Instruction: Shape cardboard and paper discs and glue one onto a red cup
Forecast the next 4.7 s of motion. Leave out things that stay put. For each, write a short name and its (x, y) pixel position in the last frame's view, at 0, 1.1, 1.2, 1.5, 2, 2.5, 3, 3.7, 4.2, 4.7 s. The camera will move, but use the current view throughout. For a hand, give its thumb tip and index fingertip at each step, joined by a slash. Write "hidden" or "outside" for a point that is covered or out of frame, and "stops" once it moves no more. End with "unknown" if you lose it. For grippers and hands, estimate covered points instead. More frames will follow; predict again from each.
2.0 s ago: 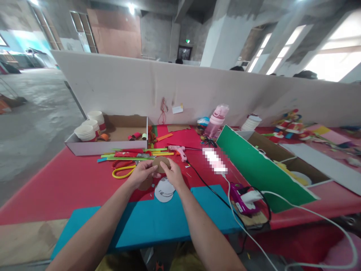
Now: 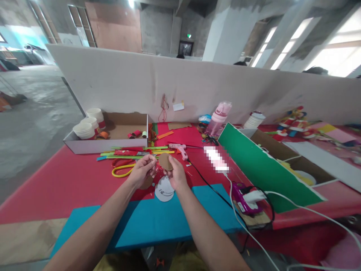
cardboard disc with one white face: (166, 162) (161, 165) (163, 162) (177, 157) (167, 157) (162, 162) (159, 164) (160, 164) (165, 160) (162, 162)
left hand: (156, 161)/(155, 163) (164, 170)/(161, 176) (163, 168)/(160, 175) (164, 169)/(161, 176) (158, 164)/(158, 166) (161, 166)/(157, 169) (159, 168)/(158, 166) (159, 166)/(158, 167) (158, 164)/(158, 165) (158, 161)/(153, 172)
right hand: (169, 156)/(166, 157) (163, 157)/(160, 166) (167, 155)/(163, 162) (182, 152)/(180, 155) (167, 158)/(167, 156) (162, 159)/(161, 162) (158, 165)/(157, 165) (158, 164)/(157, 163) (166, 157)/(164, 157) (163, 160)/(162, 158)

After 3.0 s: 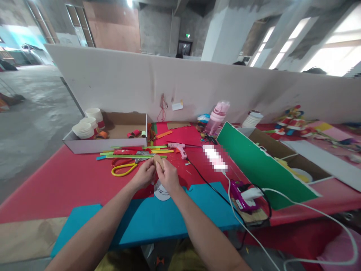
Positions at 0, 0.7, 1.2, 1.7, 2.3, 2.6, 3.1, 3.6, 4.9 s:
cardboard disc with one white face: (159, 163) (159, 163) (165, 159) (162, 161) (165, 159) (168, 158) (161, 161) (158, 159) (154, 164)
left hand: (159, 166)/(158, 165) (159, 165)/(158, 165) (157, 163)/(157, 164) (158, 160)/(153, 171) (159, 163)/(155, 171) (157, 161)/(153, 170) (155, 160)/(155, 163) (153, 159)/(156, 158) (153, 157)/(153, 161)
right hand: (157, 163)/(156, 164) (158, 163)/(156, 162) (165, 156)/(164, 156) (162, 158)/(162, 157) (166, 156)/(164, 157) (170, 154)/(167, 156) (162, 158)/(161, 157) (173, 152)/(163, 160) (156, 166)/(156, 169)

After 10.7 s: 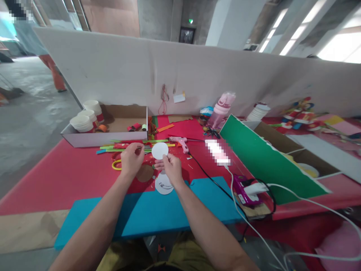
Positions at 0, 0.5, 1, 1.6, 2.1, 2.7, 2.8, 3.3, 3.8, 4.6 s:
cardboard disc with one white face: (160, 151) (159, 150) (157, 153) (157, 153) (156, 153) (158, 151) (158, 152) (153, 157) (157, 151) (160, 156)
left hand: (142, 148)/(143, 148) (156, 155)/(157, 156) (156, 157)/(158, 158) (156, 157)/(156, 161) (155, 156)/(156, 160) (135, 148)/(134, 148) (137, 149)/(137, 148) (143, 145)/(147, 150) (152, 151)/(149, 153) (158, 157)/(162, 154)

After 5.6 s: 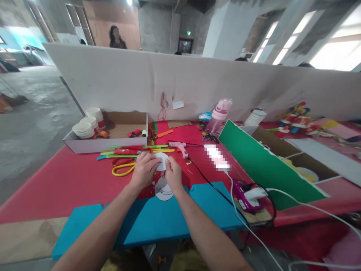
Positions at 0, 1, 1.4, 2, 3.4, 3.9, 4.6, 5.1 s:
cardboard disc with one white face: (160, 162) (159, 164) (159, 164) (172, 155) (163, 158) (158, 161) stops
left hand: (158, 162)/(161, 160) (157, 162)/(158, 164) (158, 162)/(159, 165) (162, 166)/(162, 168) (158, 165)/(165, 161) (157, 162)/(160, 160) (158, 162)/(157, 166) (157, 160)/(160, 158)
right hand: (166, 159)/(165, 166) (163, 160)/(161, 166) (164, 161)/(163, 167) (178, 155)/(175, 160) (169, 158)/(167, 164) (163, 161)/(160, 164) stops

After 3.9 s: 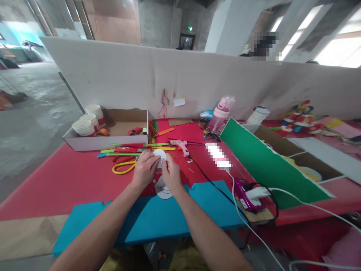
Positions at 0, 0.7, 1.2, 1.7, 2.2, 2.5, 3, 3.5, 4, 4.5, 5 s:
cardboard disc with one white face: (159, 159) (159, 160) (161, 158) (161, 159) (164, 157) (169, 154) (163, 159) (163, 159) (163, 161) stops
right hand: (164, 159)/(161, 162) (165, 160)/(162, 163) (166, 158)/(164, 162) (165, 158)/(163, 162) (171, 156)/(168, 160) (175, 155)/(173, 158) (170, 157)/(168, 162) (170, 157)/(166, 160) (169, 158)/(166, 161) stops

